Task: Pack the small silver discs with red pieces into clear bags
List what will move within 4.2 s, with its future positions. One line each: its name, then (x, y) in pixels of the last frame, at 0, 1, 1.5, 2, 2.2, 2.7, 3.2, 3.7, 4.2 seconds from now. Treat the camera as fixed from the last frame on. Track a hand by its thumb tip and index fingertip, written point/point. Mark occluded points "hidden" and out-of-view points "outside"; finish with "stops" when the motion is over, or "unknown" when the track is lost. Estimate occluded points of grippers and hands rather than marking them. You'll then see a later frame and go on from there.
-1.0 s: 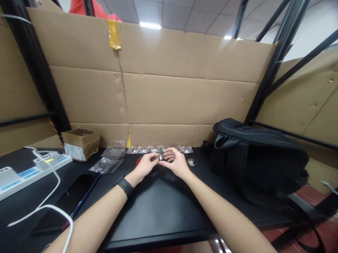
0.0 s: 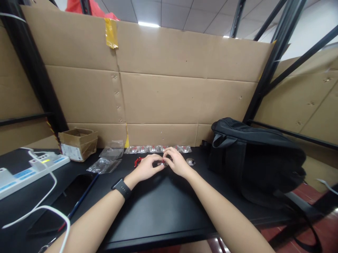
silver disc with red piece: (160, 163) (167, 165) stops
silver disc with red piece: hidden (189, 161) (190, 160) (161, 155) (159, 155) (159, 155) (158, 156) (158, 160) (159, 168)
left hand: (165, 165)/(166, 162) (144, 158)/(144, 160) (153, 157)/(154, 158) (159, 155)/(160, 157) (158, 157)/(160, 157) (157, 157)/(159, 157) (157, 156)/(158, 158) (158, 155)/(160, 159) (160, 164)/(161, 166)
right hand: (165, 159)/(164, 160) (191, 165)/(188, 158) (191, 163)/(189, 157) (161, 162)/(161, 151) (160, 163)/(160, 152) (158, 161)/(161, 153) (160, 157)/(160, 156) (162, 158)/(162, 160) (166, 158)/(164, 159)

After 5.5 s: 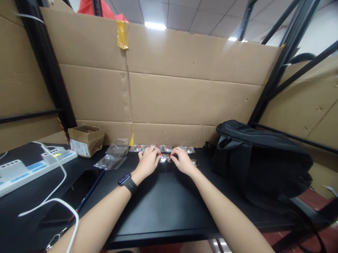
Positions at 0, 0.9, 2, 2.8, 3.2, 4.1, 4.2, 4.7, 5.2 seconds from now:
silver disc with red piece: (170, 159) (165, 155) (184, 147) (175, 164) (172, 165) (173, 160) hidden hidden hidden
silver disc with red piece: (163, 159) (164, 155) (182, 147) (173, 164) (170, 165) (172, 160) hidden hidden hidden
small clear plastic bag: (109, 163) (109, 163) (161, 153) (165, 158) (165, 158) (166, 157) (167, 158) (169, 160) (169, 163)
left hand: (160, 156)/(160, 157) (165, 154)/(165, 156) (162, 162)/(166, 162) (165, 169)/(169, 165) unknown
right hand: (172, 156)/(171, 157) (166, 156)/(165, 150) (178, 151)/(179, 145) (172, 169)/(173, 163) (170, 169)/(170, 166) (170, 165)/(174, 161) (169, 164)/(173, 160) (169, 161)/(173, 157) (173, 167)/(173, 163)

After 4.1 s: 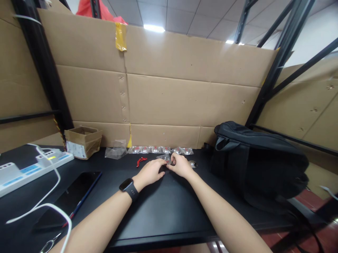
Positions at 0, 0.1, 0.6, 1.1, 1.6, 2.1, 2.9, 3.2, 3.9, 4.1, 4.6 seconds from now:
small clear plastic bag: (164, 159) (165, 159) (168, 161) (168, 165) (167, 163) (166, 165) (165, 159) (166, 163) (176, 150) stops
left hand: (164, 173)/(169, 165) (164, 173)/(169, 165) (165, 170)/(170, 164) (164, 167)/(164, 167) (161, 162)/(164, 157) (165, 171)/(166, 163) (162, 159)/(163, 156) (162, 162)/(162, 155) (138, 156)/(141, 156) (143, 159)/(144, 158) (148, 153)/(148, 154)
right hand: (168, 167)/(172, 163) (168, 166)/(171, 161) (168, 163)/(172, 159) (171, 169)/(171, 164) (173, 161)/(171, 154) (171, 169)/(167, 162) (166, 163)/(167, 154) (170, 165)/(169, 156) (179, 150)/(181, 143) (183, 152)/(183, 148) (192, 168)/(189, 160)

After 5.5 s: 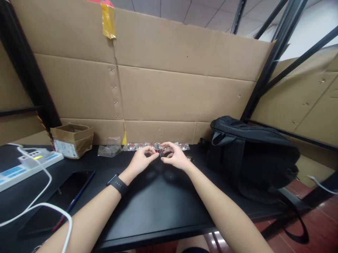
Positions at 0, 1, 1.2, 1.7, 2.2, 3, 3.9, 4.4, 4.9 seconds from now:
silver disc with red piece: (160, 153) (158, 151) (157, 152) (156, 151) (157, 155) (162, 163) stops
silver disc with red piece: hidden hidden hidden hidden hidden hidden (187, 156) (158, 153) (157, 150)
left hand: (158, 154)/(156, 154) (157, 153)/(158, 153) (156, 154)/(157, 153) (155, 153)/(156, 153) (155, 153)/(158, 149) (141, 157)/(142, 158) (154, 154)/(155, 155) (157, 153)/(157, 153) (156, 152)/(157, 152)
right hand: (163, 159)/(161, 147) (158, 159)/(159, 148) (158, 159)/(159, 148) (158, 153)/(159, 152) (161, 154)/(160, 156) (174, 154)/(172, 153) (186, 159)/(184, 152) (158, 159)/(157, 149) (157, 158)/(158, 150)

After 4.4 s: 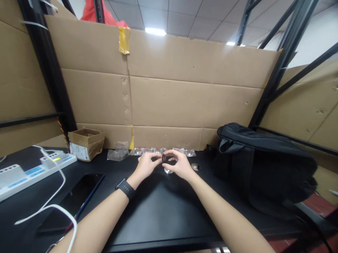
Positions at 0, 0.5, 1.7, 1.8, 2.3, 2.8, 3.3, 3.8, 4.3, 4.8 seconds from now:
silver disc with red piece: (164, 158) (164, 156) (163, 156) (163, 157) (165, 159) (165, 160) (162, 161) (177, 168) (178, 169) (176, 159)
left hand: (163, 159)/(164, 158) (163, 158)/(163, 158) (162, 158)/(162, 158) (162, 158)/(162, 158) (164, 161)/(164, 161) (163, 162)/(165, 158) (164, 167)/(165, 159) (156, 162)/(159, 158) (169, 169)/(170, 171) (164, 162)/(164, 166)
right hand: (164, 165)/(164, 155) (163, 163)/(165, 155) (164, 161)/(165, 159) (164, 160)/(165, 159) (167, 161)/(164, 163) (168, 163)/(167, 165) (169, 163)/(169, 164) (180, 164)/(182, 165) (181, 168)/(179, 168) (179, 159)/(178, 161)

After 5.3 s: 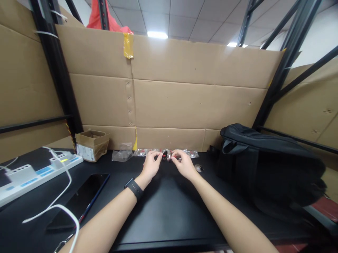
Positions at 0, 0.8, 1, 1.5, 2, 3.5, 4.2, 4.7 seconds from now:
silver disc with red piece: (164, 155) (173, 157) (178, 153) (184, 151) (186, 158) (178, 164) hidden hidden
silver disc with red piece: (169, 155) (176, 157) (180, 154) (186, 151) (187, 159) (179, 164) hidden hidden
small clear plastic bag: (122, 155) (122, 155) (118, 154) (134, 145) (171, 166) stops
left hand: (162, 154)/(163, 156) (152, 153)/(151, 150) (136, 158)/(129, 151) (139, 145)/(141, 144) (174, 181)/(177, 175) (171, 185)/(177, 177) (166, 174)/(174, 167) (166, 166)/(165, 167)
right hand: (172, 158)/(171, 159) (169, 160)/(170, 151) (173, 157)/(174, 150) (179, 153)/(180, 146) (185, 165)/(184, 159) (174, 171)/(177, 166) (177, 163)/(175, 160) (177, 166)/(177, 166)

